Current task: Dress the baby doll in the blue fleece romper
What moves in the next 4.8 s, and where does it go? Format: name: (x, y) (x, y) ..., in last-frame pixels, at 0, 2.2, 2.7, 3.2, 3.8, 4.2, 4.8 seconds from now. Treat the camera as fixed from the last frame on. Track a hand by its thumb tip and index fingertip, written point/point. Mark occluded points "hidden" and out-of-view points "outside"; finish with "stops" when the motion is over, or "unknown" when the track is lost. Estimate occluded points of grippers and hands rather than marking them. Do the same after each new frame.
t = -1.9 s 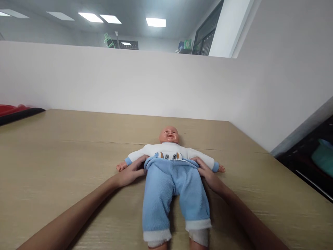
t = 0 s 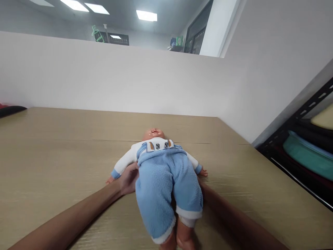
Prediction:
baby doll in white top: hidden hidden (161, 165) (164, 169) (161, 170) (161, 170) (157, 172)
blue fleece romper: hidden hidden (164, 178) (170, 182) (167, 188) (165, 188) (163, 191)

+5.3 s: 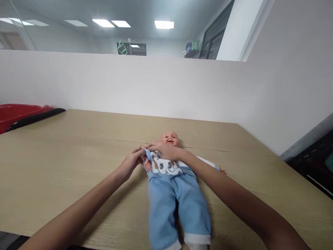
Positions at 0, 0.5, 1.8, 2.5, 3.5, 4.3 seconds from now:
blue fleece romper: (175, 193) (174, 190) (172, 186) (172, 186) (169, 192) (166, 188)
left hand: (149, 153)/(145, 156) (150, 161)/(142, 161) (138, 170)/(131, 170) (139, 167)/(134, 167) (202, 170)/(200, 170) (193, 157)/(190, 155)

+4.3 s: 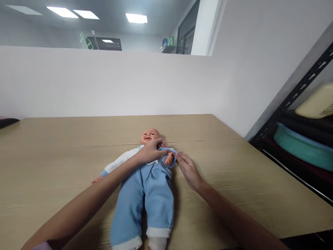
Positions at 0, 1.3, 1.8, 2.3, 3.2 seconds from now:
blue fleece romper: (144, 189) (149, 189) (148, 190) (147, 189) (151, 188)
left hand: (169, 152)/(167, 151) (161, 146)/(160, 147) (159, 147)/(161, 146) (154, 147)/(156, 144) (133, 165)/(130, 173)

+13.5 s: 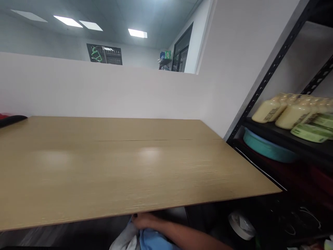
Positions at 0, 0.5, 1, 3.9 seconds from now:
baby doll in white top: hidden (140, 245) (145, 246) outside
blue fleece romper: hidden (162, 243) (167, 248) (179, 215)

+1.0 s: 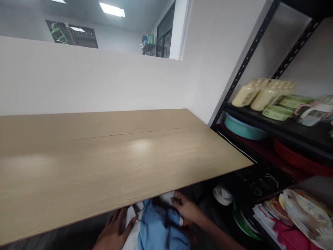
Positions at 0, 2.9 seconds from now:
baby doll in white top: (139, 233) outside
blue fleece romper: (160, 229) (170, 199)
right hand: (170, 200)/(173, 205) (158, 196)/(162, 203)

